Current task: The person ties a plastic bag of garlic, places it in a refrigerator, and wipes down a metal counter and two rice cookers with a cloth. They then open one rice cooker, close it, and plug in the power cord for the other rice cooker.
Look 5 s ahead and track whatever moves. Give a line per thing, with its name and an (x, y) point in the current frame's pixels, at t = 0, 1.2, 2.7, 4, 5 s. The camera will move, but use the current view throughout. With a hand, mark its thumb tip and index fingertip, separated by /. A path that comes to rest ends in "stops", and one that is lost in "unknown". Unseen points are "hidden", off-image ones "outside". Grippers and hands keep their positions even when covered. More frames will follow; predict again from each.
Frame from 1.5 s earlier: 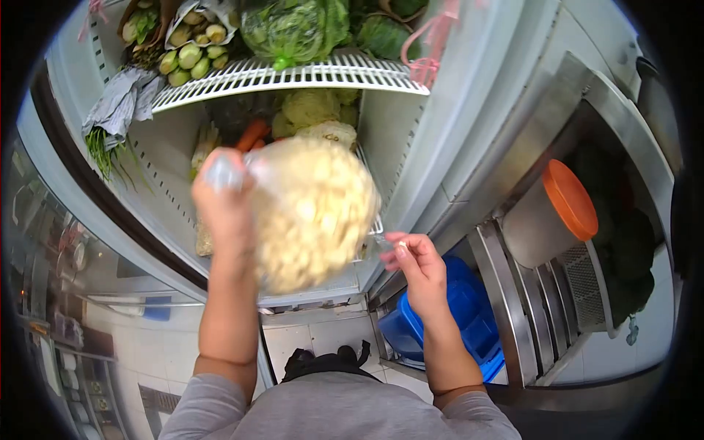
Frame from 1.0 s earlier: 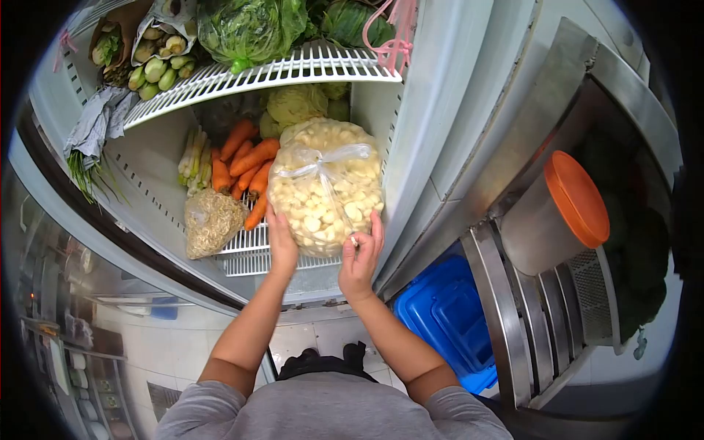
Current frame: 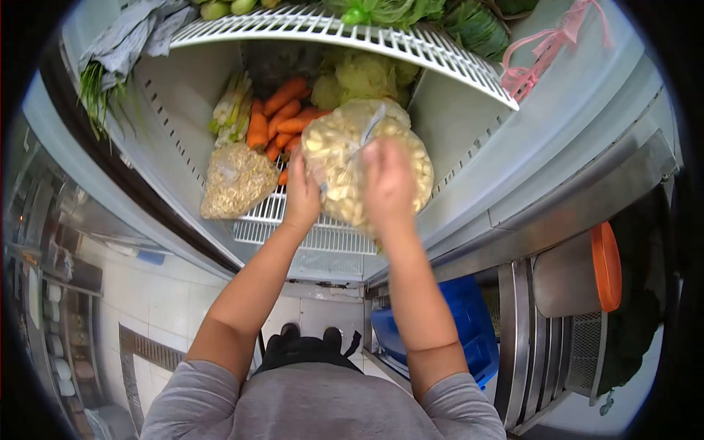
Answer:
clear plastic bag of peeled garlic: (363, 170) (358, 177) (358, 177) (348, 186) (307, 254)
small pale garlic scrap: hidden (368, 362) hidden (71, 382) (83, 350)
left hand: (318, 164)/(309, 143) (330, 272)/(327, 245) (134, 396)/(131, 393) (73, 387)/(65, 380) (85, 359)/(80, 353)
right hand: (370, 148)/(373, 148) (365, 357)/(362, 358) (220, 375)/(214, 362) (344, 199)/(344, 194) (359, 186)/(378, 194)

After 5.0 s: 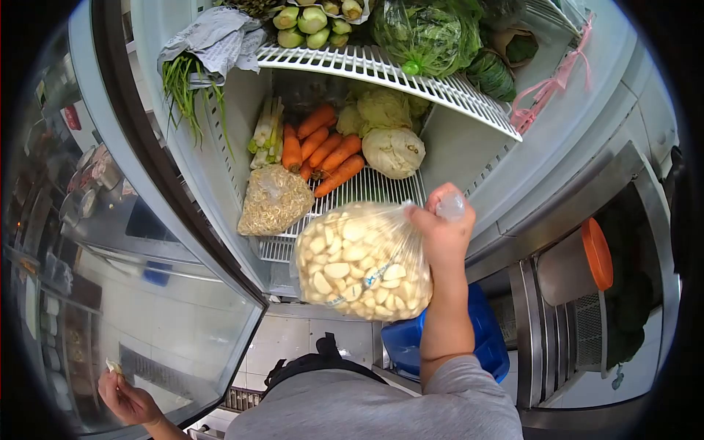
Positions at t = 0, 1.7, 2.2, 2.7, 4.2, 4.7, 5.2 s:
clear plastic bag of peeled garlic: (364, 261) (385, 186) (385, 186) (385, 186) (385, 186) hidden hidden
glass refrigerator door: (127, 258) (127, 258) (135, 253) (130, 357) (138, 364) hidden hidden

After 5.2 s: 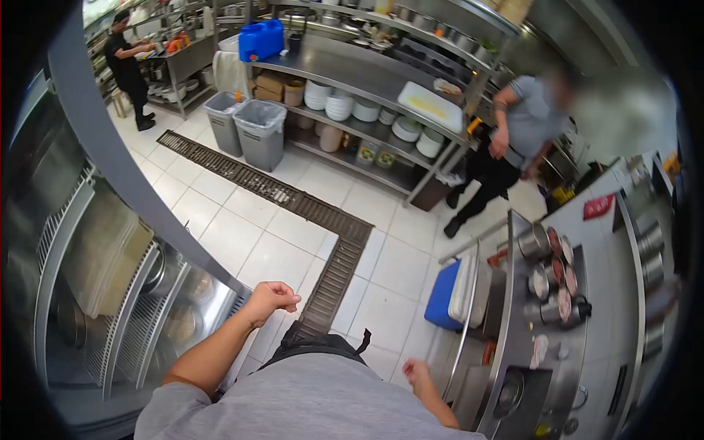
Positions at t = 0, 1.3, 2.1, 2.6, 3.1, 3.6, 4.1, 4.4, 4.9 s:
small pale food crumb: hidden hidden hidden hidden hidden (63, 152) (63, 152) (63, 152) (72, 137)
left hand: (297, 295)/(291, 295) (308, 250)/(310, 255) (248, 239)/(246, 244) (203, 211)/(200, 217) (172, 186)/(174, 189) (159, 193)/(160, 198) (99, 145)/(98, 150) (75, 140)/(72, 141) (71, 145)/(71, 146)
right hand: (408, 355)/(408, 356) (380, 358)/(385, 363) (286, 160)/(285, 160) (322, 186)/(324, 187) (232, 114)/(235, 115) (192, 119)/(191, 122) (164, 113)/(166, 113) (114, 118)/(114, 119) (117, 116)/(118, 117)

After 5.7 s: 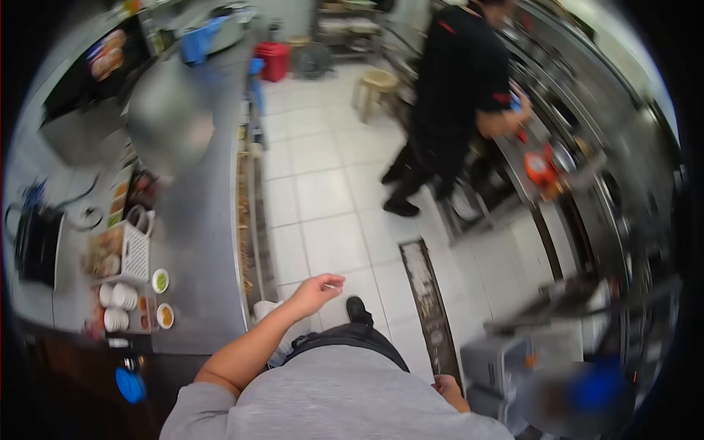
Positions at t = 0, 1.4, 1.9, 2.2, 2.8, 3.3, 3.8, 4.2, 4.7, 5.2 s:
pink and green wiping cloth: hidden (215, 105) (227, 82) (245, 60) (252, 44) (252, 38) (251, 34) (271, 31) (251, 23) (251, 29)
left hand: (335, 286)/(339, 276) (225, 91)/(213, 88) (239, 67)/(225, 64) (253, 47)/(247, 41) (257, 32)/(254, 28) (257, 21)/(249, 21) (259, 18)/(252, 17) (272, 13)/(270, 13) (262, 0)/(258, 1) (250, 1)/(247, 0)
right hand: (439, 372)/(438, 373) (370, 157)/(368, 157) (311, 80)/(313, 80) (331, 89)/(336, 91) (320, 47)/(321, 48) (305, 38)/(306, 40) (310, 32)/(311, 33) (288, 16)/(287, 20) (256, 4)/(254, 4) (226, 2)/(223, 1)

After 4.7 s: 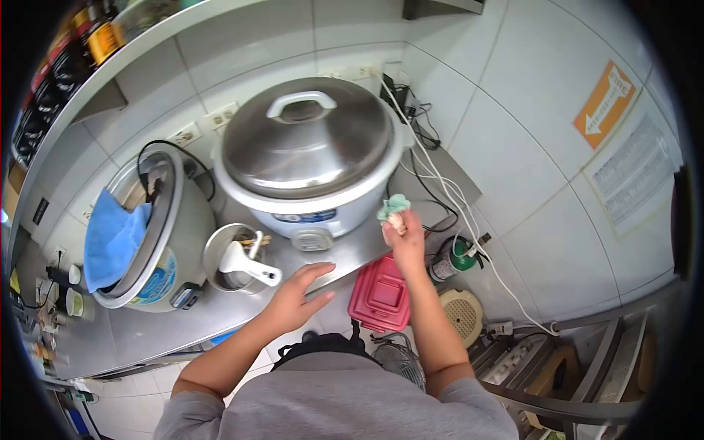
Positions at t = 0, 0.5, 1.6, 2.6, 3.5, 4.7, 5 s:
pink and green wiping cloth: (395, 213) (375, 233) (375, 233) (375, 233) (429, 193) (323, 257) (264, 234)
domed steel lid with white handle: (307, 135) (297, 138) (119, 215) (296, 144) (305, 139) stops
small steel pot with rice paddles: (236, 260) (236, 260) (236, 260) (236, 260) (236, 260) (233, 274) (223, 279)
left hand: (332, 293)/(333, 266) (199, 287)/(196, 268) (109, 369)/(106, 360) (203, 282)/(191, 273) (220, 296)/(198, 287) (229, 299)/(234, 292) (214, 310)/(206, 303)
right hand: (389, 223)/(399, 208) (295, 103)/(289, 89) (87, 189)/(90, 186) (286, 102)/(282, 83) (412, 187)/(416, 180) (319, 268)/(307, 256) (265, 249)/(251, 244)

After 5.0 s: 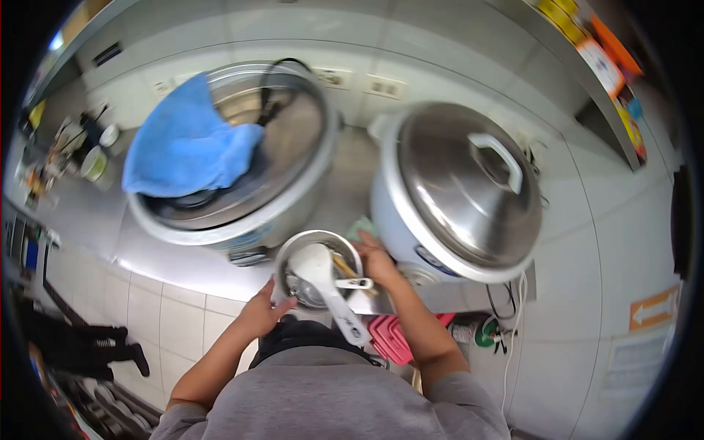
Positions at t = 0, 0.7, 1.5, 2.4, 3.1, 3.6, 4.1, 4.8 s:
pink and green wiping cloth: (364, 233) (356, 232) (356, 232) (313, 154) hidden hidden hidden (523, 247)
domed steel lid with white handle: (470, 183) (470, 183) (470, 183) (470, 183) (470, 183) (470, 187) (462, 161) (500, 166)
light blue rice cooker: (440, 214) (440, 214) (440, 214) (440, 214) (446, 217) (463, 209) (463, 183) (502, 194)
large grey rice cooker with blue towel: (231, 159) (216, 182) (202, 165) stops
small steel pot with rice paddles: (317, 271) (282, 278) (320, 270) (283, 284) (319, 262) stops
black power cord: (503, 308) (503, 308) (503, 308) (503, 308) (503, 308) (503, 308) (503, 308) (473, 232)
left hand: (290, 300)/(276, 280) (159, 253)/(145, 260) (289, 294)/(274, 261) (265, 308)/(263, 295) (345, 231)/(335, 201) (376, 122)/(377, 122) (352, 123)/(350, 110) (479, 194)/(477, 180)
right hand: (362, 253)/(351, 240) (276, 174)/(302, 166) (358, 245)/(360, 237) (299, 163)/(298, 150) (525, 264)/(527, 257) (517, 259)/(517, 250) (505, 217)/(498, 206) (497, 190)/(501, 189)

